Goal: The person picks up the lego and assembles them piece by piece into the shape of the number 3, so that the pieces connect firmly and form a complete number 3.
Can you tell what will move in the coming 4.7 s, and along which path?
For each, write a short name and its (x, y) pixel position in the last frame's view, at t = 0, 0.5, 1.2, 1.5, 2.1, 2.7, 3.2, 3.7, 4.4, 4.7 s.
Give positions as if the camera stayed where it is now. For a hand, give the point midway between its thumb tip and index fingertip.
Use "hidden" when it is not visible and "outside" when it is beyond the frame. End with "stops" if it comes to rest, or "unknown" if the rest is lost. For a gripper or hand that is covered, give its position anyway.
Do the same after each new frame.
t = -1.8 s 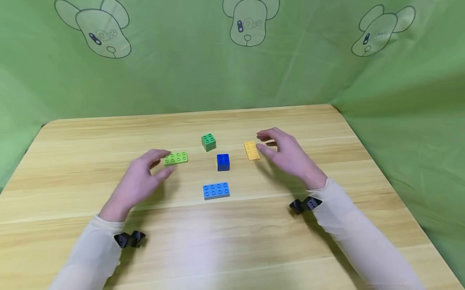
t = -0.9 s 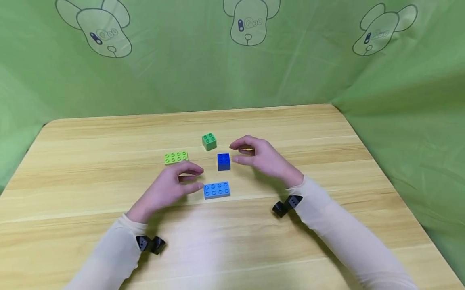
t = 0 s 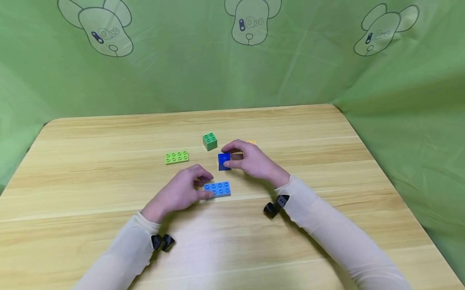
dark blue square brick: (225, 162) (225, 162) (225, 162) (226, 160) (226, 164) (226, 171) (225, 176) (225, 180) stops
right hand: (235, 157) (236, 158) (236, 159) (237, 157) (237, 160) (236, 168) (236, 173) (235, 178) stops

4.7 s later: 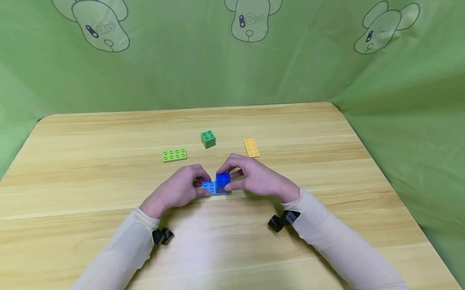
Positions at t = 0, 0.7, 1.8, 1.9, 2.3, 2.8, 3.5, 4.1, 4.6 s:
left hand: (223, 187) (222, 187) (222, 186) (222, 186) (217, 177) (195, 156) (183, 152) (184, 155) (184, 156)

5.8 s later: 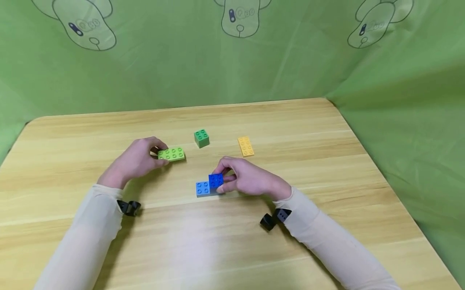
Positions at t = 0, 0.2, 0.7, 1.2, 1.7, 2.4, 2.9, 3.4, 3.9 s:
lime green flat plate: (171, 155) (172, 154) (174, 156) (177, 157) (183, 161) (193, 168) (203, 174) (207, 178) (209, 179)
left hand: (180, 156) (180, 157) (183, 158) (185, 160) (191, 164) (201, 171) (211, 177) (215, 181) (217, 182)

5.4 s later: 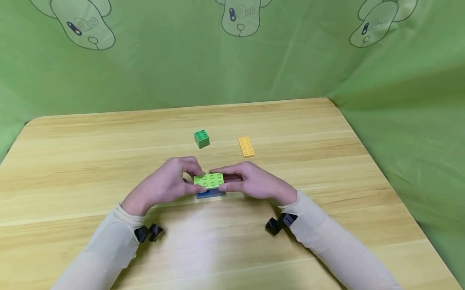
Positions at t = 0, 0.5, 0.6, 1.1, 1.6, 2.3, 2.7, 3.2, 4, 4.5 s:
left hand: (218, 185) (218, 185) (218, 184) (218, 184) (217, 183) (202, 142) (203, 135) (209, 132) (215, 136) (215, 137)

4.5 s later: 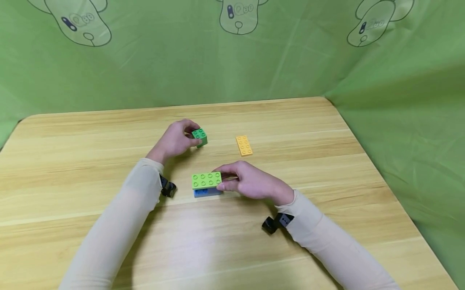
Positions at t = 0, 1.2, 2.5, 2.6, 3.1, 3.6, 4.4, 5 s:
green square brick: (200, 138) (202, 139) (206, 150) (206, 151) (211, 162) (211, 169) (213, 173) (214, 173)
left hand: (212, 135) (216, 137) (219, 149) (220, 151) (225, 162) (226, 169) (228, 174) (228, 175)

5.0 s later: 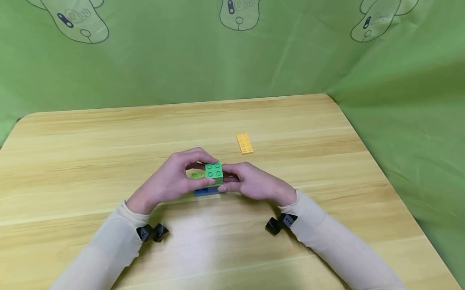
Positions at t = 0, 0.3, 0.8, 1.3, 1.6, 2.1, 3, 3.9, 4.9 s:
left hand: (229, 174) (230, 175) (229, 174) (229, 176) (229, 176) (229, 177) (228, 136) (237, 136) (255, 142)

